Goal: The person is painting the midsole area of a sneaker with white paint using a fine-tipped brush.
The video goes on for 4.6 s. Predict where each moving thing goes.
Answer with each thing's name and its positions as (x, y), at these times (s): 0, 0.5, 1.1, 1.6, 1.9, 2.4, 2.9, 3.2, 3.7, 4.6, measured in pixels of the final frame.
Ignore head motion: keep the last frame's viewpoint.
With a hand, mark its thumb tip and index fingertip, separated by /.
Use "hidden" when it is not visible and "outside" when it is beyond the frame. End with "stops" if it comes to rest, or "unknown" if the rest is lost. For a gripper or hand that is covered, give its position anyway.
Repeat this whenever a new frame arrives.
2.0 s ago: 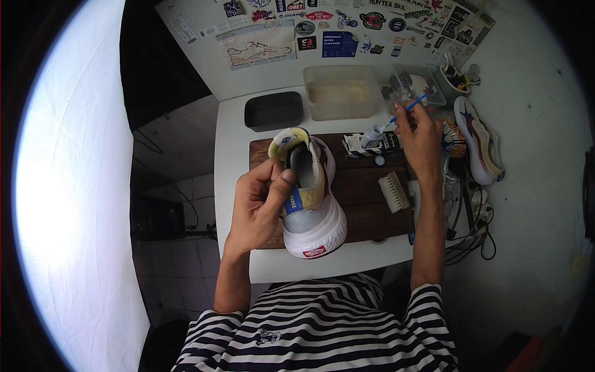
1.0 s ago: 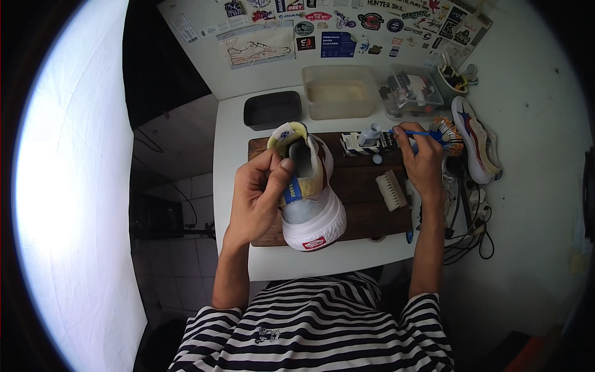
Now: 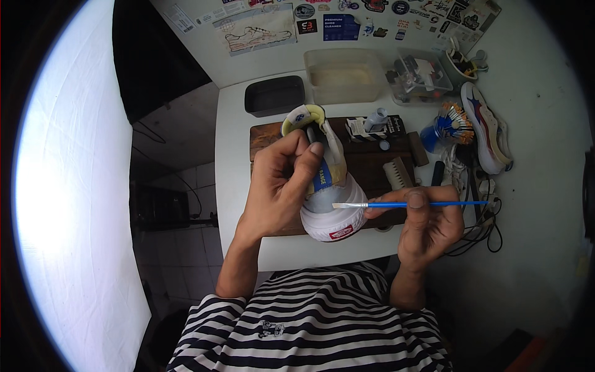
white-soled multicolor sneaker: (325, 175) (325, 175) (325, 175) (324, 173) (324, 173) (321, 174) (311, 175) (313, 175) (306, 173) (305, 175)
blue fine-tipped paintbrush: (411, 205) (411, 200) (410, 197) (411, 202) (416, 201) (404, 202) (417, 94) (401, 94) (414, 92) (410, 178)
left hand: (319, 146)/(304, 172) (317, 144)/(303, 173) (315, 143)/(299, 172) (314, 143)/(298, 171) (313, 144)/(299, 170) (309, 146)/(295, 171) (277, 155)/(271, 175) (273, 159)/(271, 178) (273, 155)/(267, 178) (275, 159)/(272, 180)
right hand: (411, 196)/(414, 196) (417, 187)/(416, 192) (406, 187)/(409, 190) (410, 190)/(411, 195) (410, 192)/(411, 196) (406, 188)/(408, 192) (408, 91)/(413, 100) (391, 95)/(400, 103) (402, 90)/(405, 96) (427, 156)/(417, 163)

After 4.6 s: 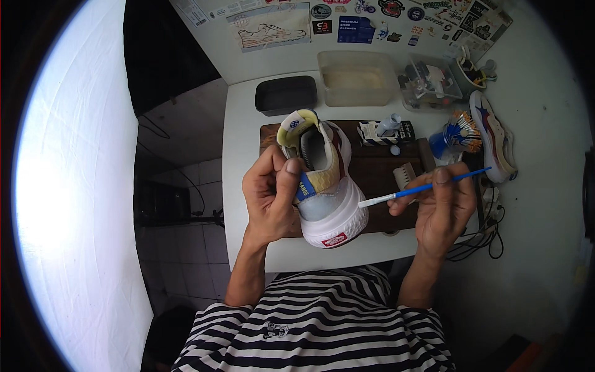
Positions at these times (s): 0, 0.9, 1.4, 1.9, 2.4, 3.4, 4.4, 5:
blue fine-tipped paintbrush: (425, 187) (412, 203) (411, 200) (414, 189) (417, 188) (415, 208) (409, 222) (414, 200)
left hand: (293, 162)/(288, 182) (304, 157)/(294, 179) stops
right hand: (443, 167)/(432, 173) (417, 194)/(414, 195) (411, 190)/(414, 191) (416, 179)/(416, 182) (418, 180)/(415, 180) (404, 201)/(410, 199) (391, 210)/(405, 206) (418, 191)/(417, 190)

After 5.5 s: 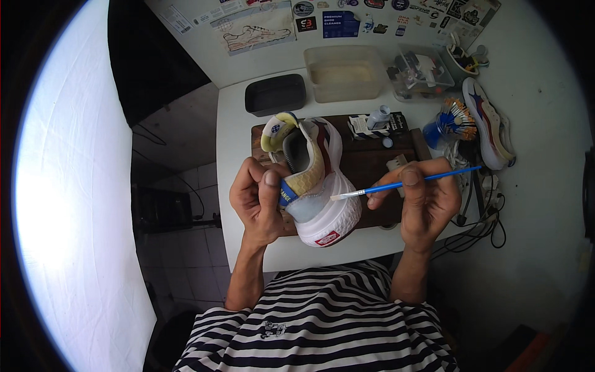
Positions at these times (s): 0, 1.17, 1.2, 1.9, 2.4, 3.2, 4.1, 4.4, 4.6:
white-soled multicolor sneaker: (312, 179) (339, 169) (339, 169) (341, 168) (345, 168) (348, 169) (333, 176) (322, 181) (322, 182)
blue fine-tipped paintbrush: (406, 183) (411, 235) (409, 234) (424, 214) (421, 237) (409, 245) (420, 226) (412, 205) (410, 195)
left hand: (270, 171)/(269, 188) (329, 147)/(315, 166) (330, 147)/(316, 166) (334, 147)/(319, 167) (338, 148)/(323, 168) (343, 148)/(327, 167) (321, 160)/(308, 181) (298, 175)/(292, 196) (293, 179)/(289, 199)
right hand: (400, 172)/(402, 173) (401, 235)/(414, 220) (401, 234)/(414, 219) (415, 206)/(424, 201) (404, 226)/(421, 216) (387, 229)/(412, 223) (412, 218)/(421, 212) (414, 192)/(417, 192) (408, 184)/(409, 186)

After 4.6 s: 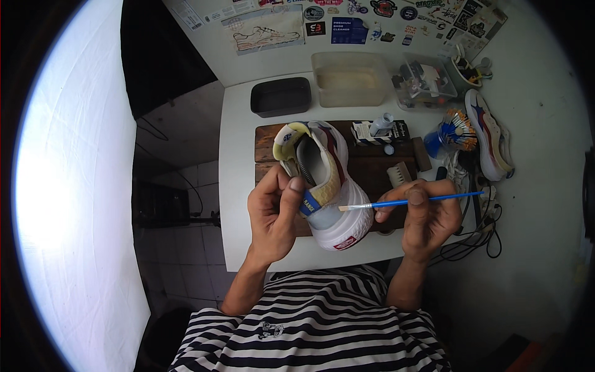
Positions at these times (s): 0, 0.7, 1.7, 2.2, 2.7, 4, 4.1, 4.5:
blue fine-tipped paintbrush: (411, 201) (383, 178) (416, 96) (400, 100) (412, 100) (397, 178) (388, 184) (380, 188)
left hand: (297, 180)/(292, 200) (293, 231)/(292, 237) (304, 213)/(299, 205) (304, 222)/(297, 206) (310, 219)/(307, 204) (311, 194)/(306, 181) (313, 194)/(306, 180) unknown
right hand: (410, 190)/(410, 192) (404, 186)/(390, 177) (411, 99)/(416, 102) (393, 105)/(400, 109) (405, 100)/(410, 106) (409, 171)/(398, 165) (394, 180)/(386, 174) (378, 189)/(374, 183)

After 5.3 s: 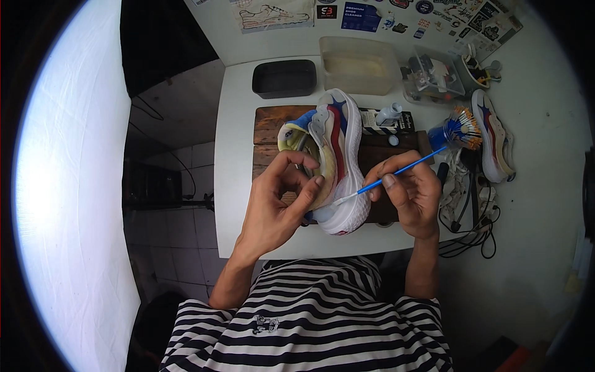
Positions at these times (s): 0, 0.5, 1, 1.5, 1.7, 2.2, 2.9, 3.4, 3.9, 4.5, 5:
blue fine-tipped paintbrush: (389, 177) (393, 177) (387, 191) (395, 194) (392, 195) (385, 202) (396, 188) (392, 188) (388, 194) (443, 114) (409, 92)
left hand: (319, 181)/(313, 166) (319, 183)/(312, 167) (319, 181)/(312, 165) (318, 180)/(312, 165) (320, 182)/(313, 165) (319, 182)/(313, 165) (319, 184)/(313, 167) (318, 186)/(312, 169) (321, 187)/(314, 172) (317, 200)/(314, 185) (318, 198)/(312, 187)
right hand: (386, 177)/(382, 171) (385, 181)/(383, 176) (376, 191)/(375, 186) (378, 195)/(378, 189) (375, 200)/(376, 193) (373, 202)/(374, 196) (379, 194)/(379, 188) (378, 193)/(377, 189) (374, 196)/(374, 192) (439, 113)/(437, 113) (404, 92)/(411, 98)

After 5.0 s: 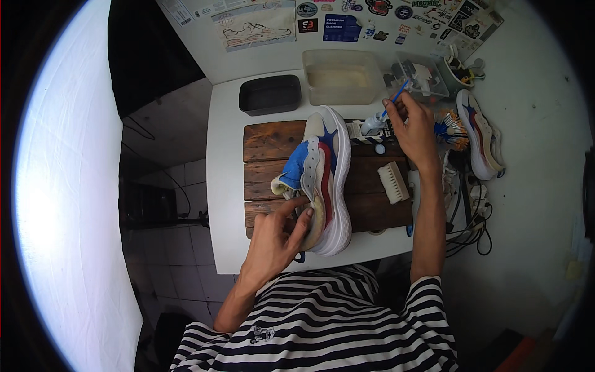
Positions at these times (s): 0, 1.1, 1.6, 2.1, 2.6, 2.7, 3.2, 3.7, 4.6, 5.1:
blue fine-tipped paintbrush: (392, 101) (411, 112) (418, 118) (430, 131) (406, 194) (398, 198) (382, 205) (379, 207) (378, 213) (383, 209)
left hand: (309, 213)/(302, 202) (317, 213)/(309, 211) (319, 211)/(312, 208) (328, 213)/(324, 214) (322, 213)/(317, 215) (321, 211)/(315, 214) (321, 195)/(316, 197) stops
right hand: (387, 101)/(395, 107) (405, 113)/(408, 111) (412, 118)/(413, 116) (427, 129)/(425, 128) (412, 189)/(405, 189) (401, 195)/(395, 195) (379, 206)/(377, 203) (372, 211)/(371, 207) (367, 216)/(366, 213) (372, 212)/(372, 208)

